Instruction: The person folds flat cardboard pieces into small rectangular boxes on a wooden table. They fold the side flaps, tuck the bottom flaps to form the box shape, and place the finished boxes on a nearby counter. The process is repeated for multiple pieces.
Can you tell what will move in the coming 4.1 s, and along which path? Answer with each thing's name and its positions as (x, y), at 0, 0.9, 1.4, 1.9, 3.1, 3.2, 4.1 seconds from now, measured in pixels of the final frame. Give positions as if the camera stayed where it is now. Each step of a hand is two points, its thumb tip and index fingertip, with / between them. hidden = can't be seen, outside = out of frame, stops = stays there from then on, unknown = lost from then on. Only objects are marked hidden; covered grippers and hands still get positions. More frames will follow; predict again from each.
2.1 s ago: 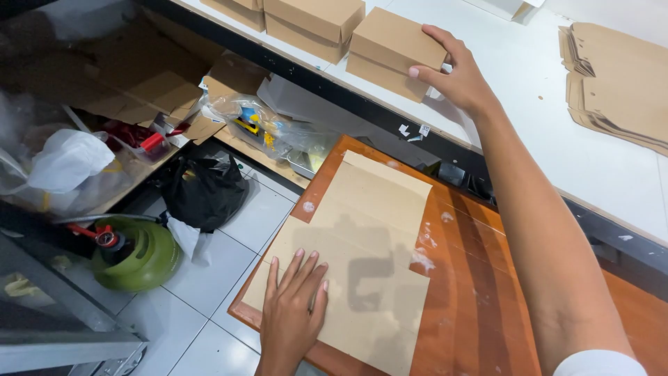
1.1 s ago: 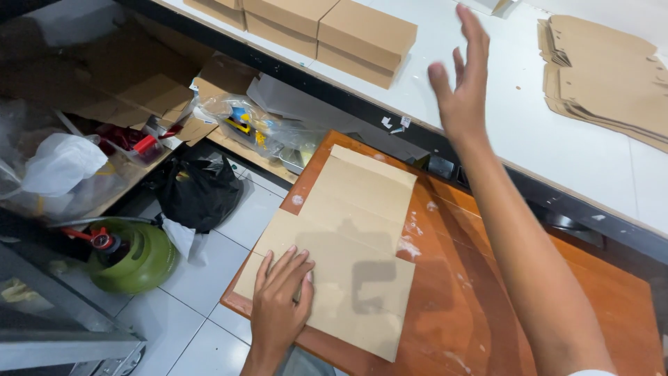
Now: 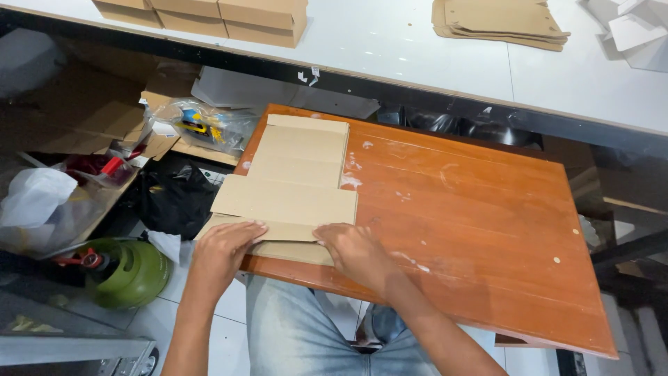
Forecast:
flat brown cardboard box blank: (292, 190) (285, 203) (364, 197) (424, 237) (439, 245) (440, 242) (426, 231)
left hand: (253, 239)/(266, 233) (223, 196)/(237, 189) (296, 223)/(314, 221) (402, 292)/(397, 296) (408, 296)/(422, 263) (411, 300)/(422, 262) (409, 288)/(408, 248)
right hand: (324, 241)/(315, 237) (307, 182)/(298, 181) (394, 243)/(392, 227) (476, 312)/(475, 303) (409, 310)/(423, 270) (407, 308)/(421, 265) (403, 305)/(425, 257)

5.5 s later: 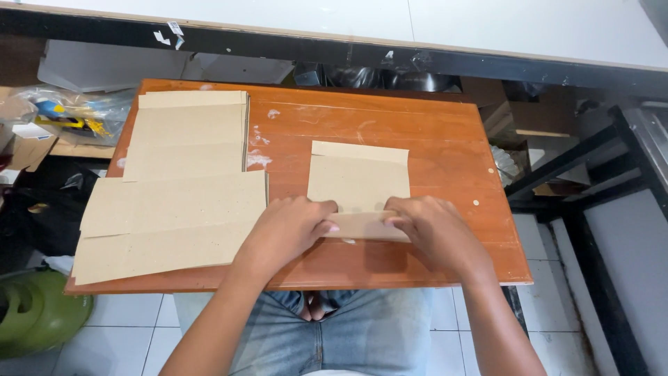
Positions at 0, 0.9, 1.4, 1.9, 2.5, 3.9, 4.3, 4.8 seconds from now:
flat brown cardboard box blank: (360, 198) (359, 201) (359, 203) (361, 201) (360, 200) (354, 201) (361, 212) (360, 224)
left hand: (328, 228)/(330, 219) (350, 223)/(347, 190) (348, 222)/(342, 194) (362, 239)/(345, 194) (348, 223)/(343, 191) (339, 227)/(342, 179) (353, 275)/(351, 245) (353, 291)/(355, 257)
right hand: (397, 223)/(382, 221) (372, 218)/(359, 194) (383, 229)/(397, 199) (388, 226)/(402, 196) (359, 225)/(369, 194) (369, 239)/(365, 180) (399, 255)/(381, 246) (384, 209)/(380, 185)

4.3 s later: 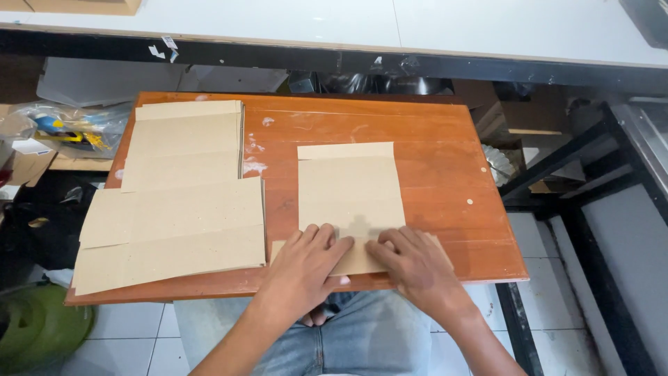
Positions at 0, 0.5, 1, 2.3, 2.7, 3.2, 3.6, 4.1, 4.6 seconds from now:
flat brown cardboard box blank: (353, 217) (352, 229) (351, 228) (355, 233) (357, 232) (356, 224) (356, 238) stops
left hand: (347, 280)/(344, 250) (347, 297)/(349, 263) (342, 295)/(351, 261) (332, 182)/(325, 163) (330, 167)/(332, 156) (333, 168)/(329, 163) (328, 217)/(343, 200) (331, 229)/(356, 206) (351, 232)/(359, 203)
right hand: (392, 259)/(373, 250) (375, 214)/(370, 190) (354, 185)/(358, 156) (377, 186)/(371, 167) (378, 187)/(371, 165) (389, 167)/(384, 161) (386, 217)/(405, 223) (380, 225)/(380, 231) (376, 231)/(376, 235)

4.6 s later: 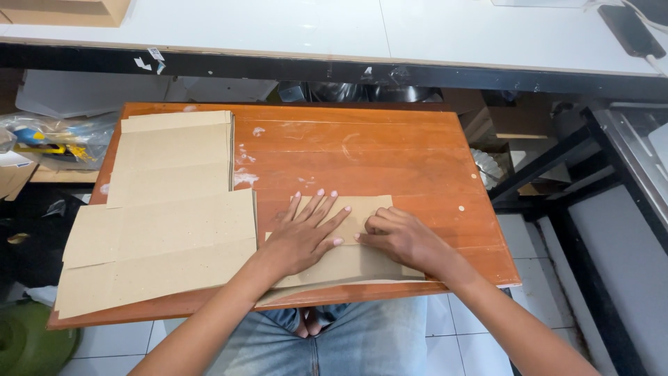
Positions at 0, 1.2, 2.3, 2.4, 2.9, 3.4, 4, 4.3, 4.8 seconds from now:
flat brown cardboard box blank: (344, 243) (350, 245) (349, 245) (347, 237) (340, 248) (347, 231) (342, 225) (344, 226) (353, 227)
left hand: (340, 241)/(347, 211) (330, 236)/(328, 204) (294, 230)/(300, 194) (290, 258)/(296, 223) (287, 316)/(311, 310) (276, 285)/(291, 259) (316, 296)/(321, 276) (321, 296)/(324, 279) (324, 291)/(314, 249)
right hand: (365, 240)/(365, 243) (374, 242)/(367, 206) (375, 177)/(370, 159) (375, 161)/(382, 133) (391, 306)/(370, 254) (381, 299)/(350, 283) (352, 304)/(346, 279) (319, 312)/(325, 260) (314, 335)/(328, 272)

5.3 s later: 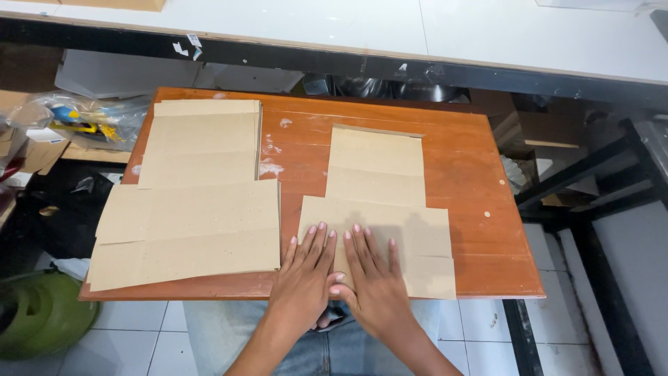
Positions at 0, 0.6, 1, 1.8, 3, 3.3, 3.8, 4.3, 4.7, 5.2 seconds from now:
flat brown cardboard box blank: (376, 216) (374, 212) (377, 210) (381, 207) (377, 200) (379, 201) (377, 218) stops
left hand: (338, 274)/(333, 233) (342, 271)/(338, 233) (333, 259)/(329, 218) (350, 258)/(356, 240) (361, 270)/(356, 239) (360, 270)/(356, 236) (359, 232)/(341, 193) (370, 246)/(355, 213) (364, 248)/(355, 223) (365, 247)/(353, 216)
right hand: (329, 289)/(347, 235) (343, 268)/(353, 227) (349, 262)/(354, 227) (352, 251)/(352, 216) (330, 221)/(334, 185) (332, 191)/(340, 158) (354, 203)/(351, 173) (353, 201)/(345, 185) (327, 210)/(335, 173) (332, 204)/(335, 170)

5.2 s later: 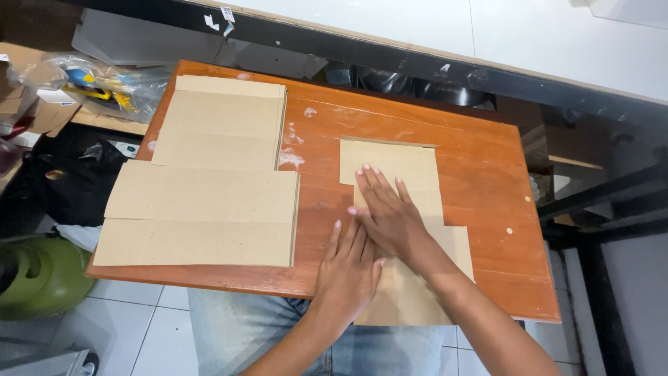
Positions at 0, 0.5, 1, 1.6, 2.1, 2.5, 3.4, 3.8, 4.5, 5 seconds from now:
left hand: (383, 259)/(373, 225) (390, 248)/(371, 212) (370, 203)/(353, 168) (382, 226)/(358, 189) (381, 230)/(361, 195) (379, 227)/(358, 190) (380, 227)/(355, 189) (383, 227)/(359, 192) stops
right hand: (352, 209)/(357, 173) (360, 165)/(367, 137) (360, 165)/(366, 142) (334, 179)/(342, 153) (330, 185)/(343, 171) (321, 161)/(345, 144) (347, 137)/(337, 119) (344, 162)/(349, 143) (316, 159)/(346, 135) (332, 165)/(346, 149)

